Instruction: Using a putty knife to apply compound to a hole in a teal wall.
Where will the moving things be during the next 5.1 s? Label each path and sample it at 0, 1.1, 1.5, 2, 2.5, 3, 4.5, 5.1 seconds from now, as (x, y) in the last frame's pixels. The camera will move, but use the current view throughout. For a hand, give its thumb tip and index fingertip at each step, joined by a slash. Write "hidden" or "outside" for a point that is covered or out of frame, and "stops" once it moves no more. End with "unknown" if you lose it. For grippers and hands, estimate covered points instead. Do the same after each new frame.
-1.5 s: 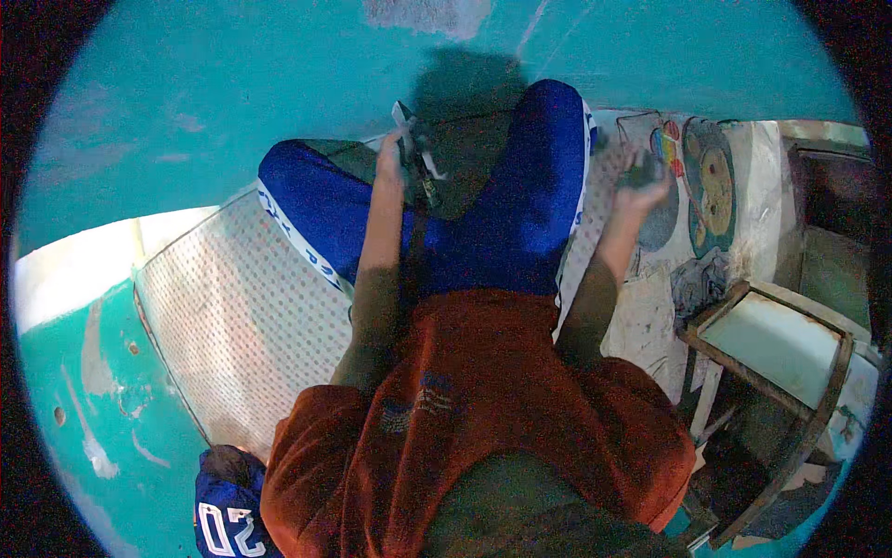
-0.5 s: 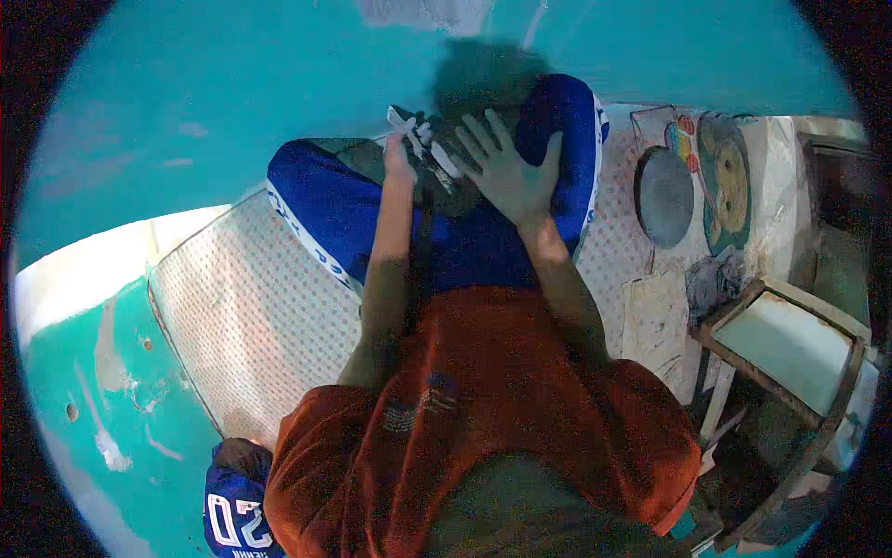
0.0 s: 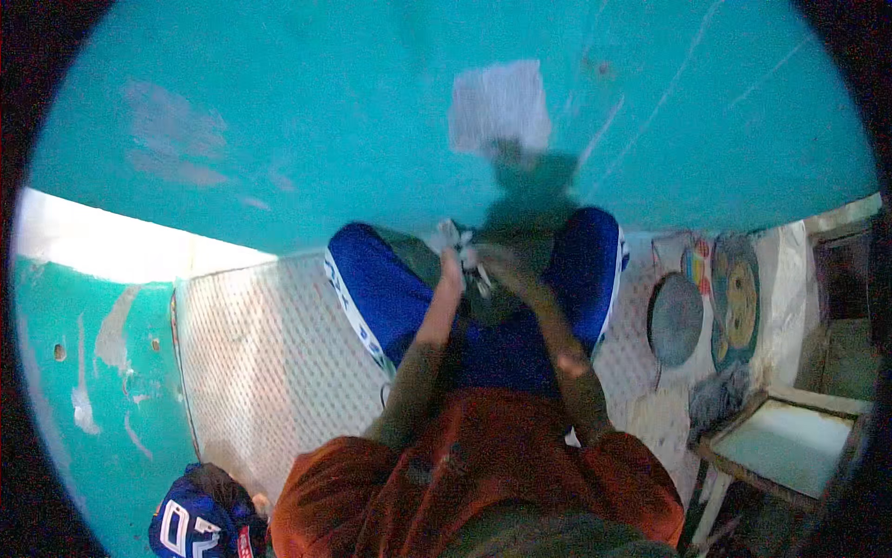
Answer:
black-handled putty knife: (471, 265) (465, 251) (474, 260) (478, 253) stops
flat putty-smeared scraper blade: (449, 233) (427, 251) (439, 242) (444, 235) stops
left hand: (454, 234)/(473, 227) (434, 245)/(450, 238) (448, 238)/(463, 233) (455, 237)/(469, 234) (453, 235)/(467, 233) (455, 234)/(470, 236) (450, 235)/(465, 230) (451, 234)/(464, 231)
right hand: (477, 259)/(469, 243) (455, 256)/(462, 248) (473, 272)/(483, 265) stops

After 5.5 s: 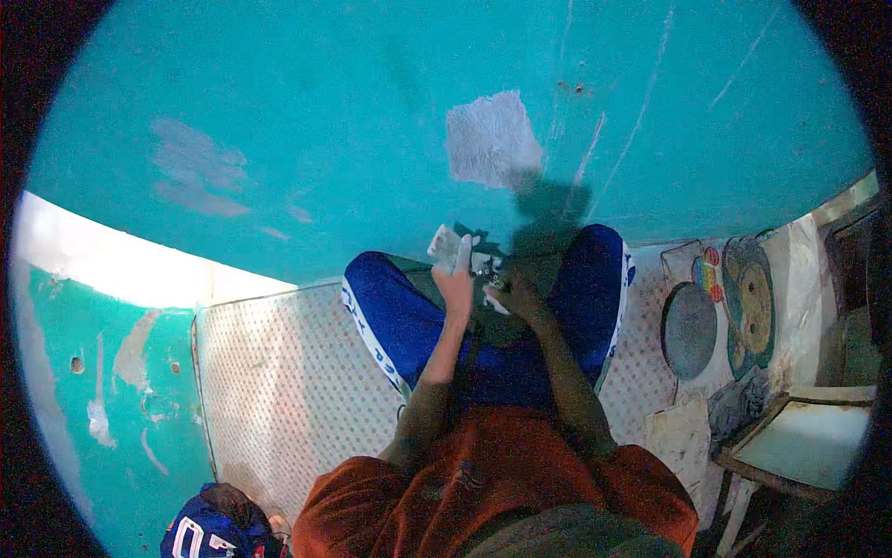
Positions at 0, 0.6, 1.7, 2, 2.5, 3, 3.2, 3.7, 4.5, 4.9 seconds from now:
black-handled putty knife: (492, 278) (540, 220) (547, 214) (549, 216) (542, 220) (547, 208) (547, 214) (541, 218) (547, 204) (543, 217)
flat putty-smeared scraper blade: (446, 246) (519, 129) (507, 119) (507, 127) (507, 138) (505, 117) (510, 130) (505, 136) (506, 113) (507, 131)
left hand: (463, 241)/(465, 243) (524, 133)/(535, 132) (523, 121)/(542, 146) (518, 119)/(538, 143) (519, 125)/(539, 146) (523, 115)/(537, 142) (522, 119)/(538, 146) (519, 126)/(531, 143) (536, 121)/(545, 129) (519, 120)/(534, 136)
right hand: (487, 288)/(496, 269) (529, 252)/(556, 224) (542, 248)/(564, 221) (545, 244)/(560, 220) stops

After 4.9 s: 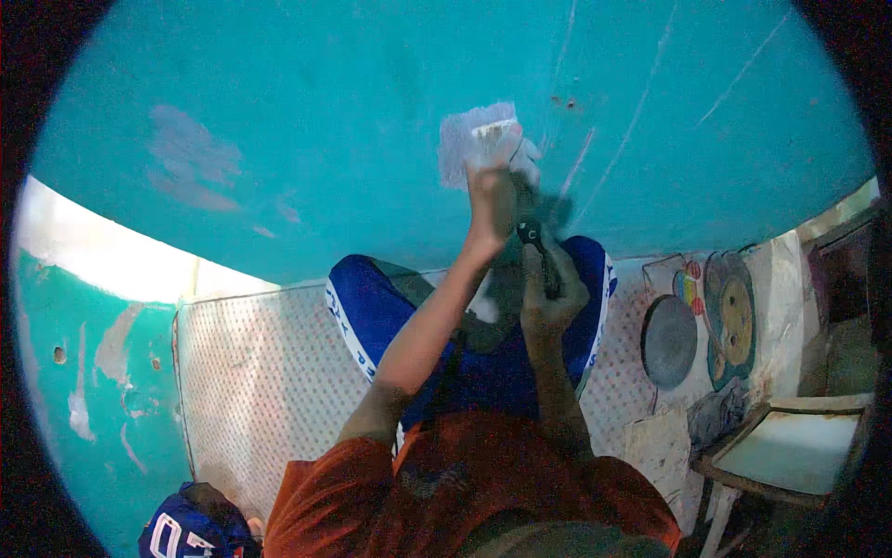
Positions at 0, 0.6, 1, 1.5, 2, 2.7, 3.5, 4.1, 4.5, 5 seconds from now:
black-handled putty knife: (528, 225) (529, 223) (534, 217) (536, 216) (532, 222) (537, 215) (534, 210) (527, 222) (529, 219) (533, 206)
flat putty-smeared scraper blade: (496, 139) (498, 135) (499, 127) (498, 124) (496, 136) (499, 125) (497, 117) (499, 130) (497, 129) (499, 114)
left hand: (509, 129)/(522, 146) (510, 126)/(527, 149) (517, 126)/(527, 146) (508, 126)/(518, 148) (506, 141)/(518, 146) (532, 153)/(533, 143) (525, 125)/(530, 147) (524, 133)/(527, 147) (525, 141)/(526, 149) (523, 126)/(527, 132)

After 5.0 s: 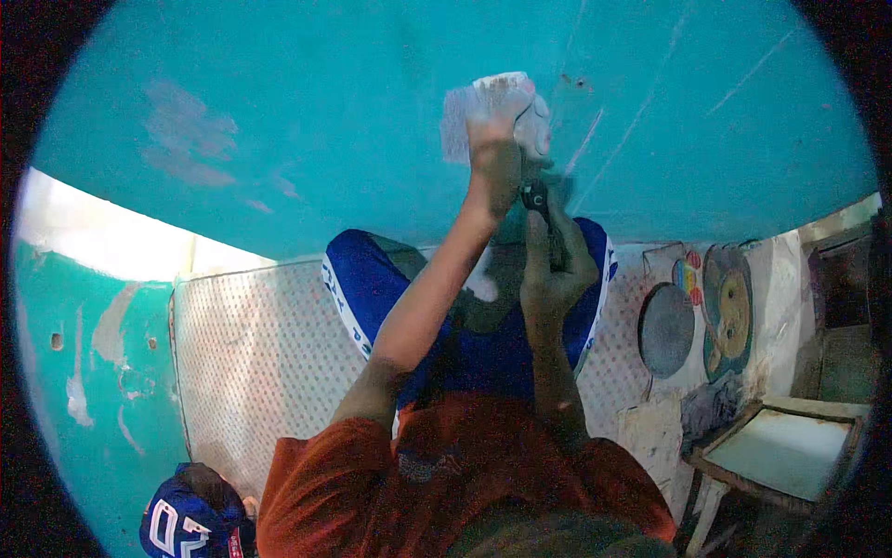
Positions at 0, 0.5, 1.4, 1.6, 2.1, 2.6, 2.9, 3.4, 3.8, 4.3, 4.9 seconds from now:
flat putty-smeared scraper blade: (502, 95) (497, 94) (496, 100) (499, 92) (500, 99) (493, 114) (495, 109) (501, 109) (502, 95) stops
left hand: (527, 108)/(530, 114) (522, 86)/(526, 104) (514, 105)/(525, 117) (520, 99)/(532, 114) (520, 90)/(532, 110) (517, 103)/(523, 110) (516, 99)/(526, 108) (524, 106)/(533, 110) (526, 109)/(528, 105) (540, 120)/(520, 87) (529, 110)/(537, 114)

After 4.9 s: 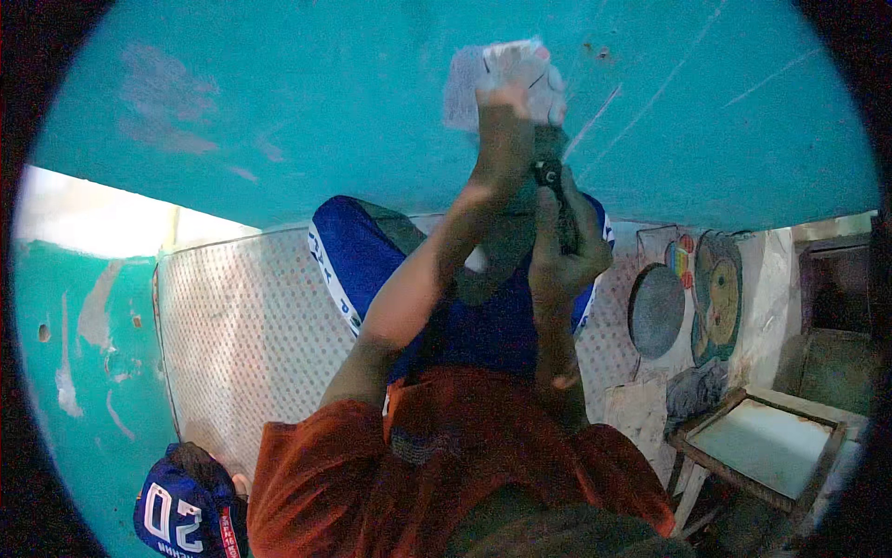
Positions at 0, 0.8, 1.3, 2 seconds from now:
left hand: (546, 82)/(554, 86) (543, 87)/(544, 79) (537, 77)/(544, 88) (535, 62)/(542, 75)

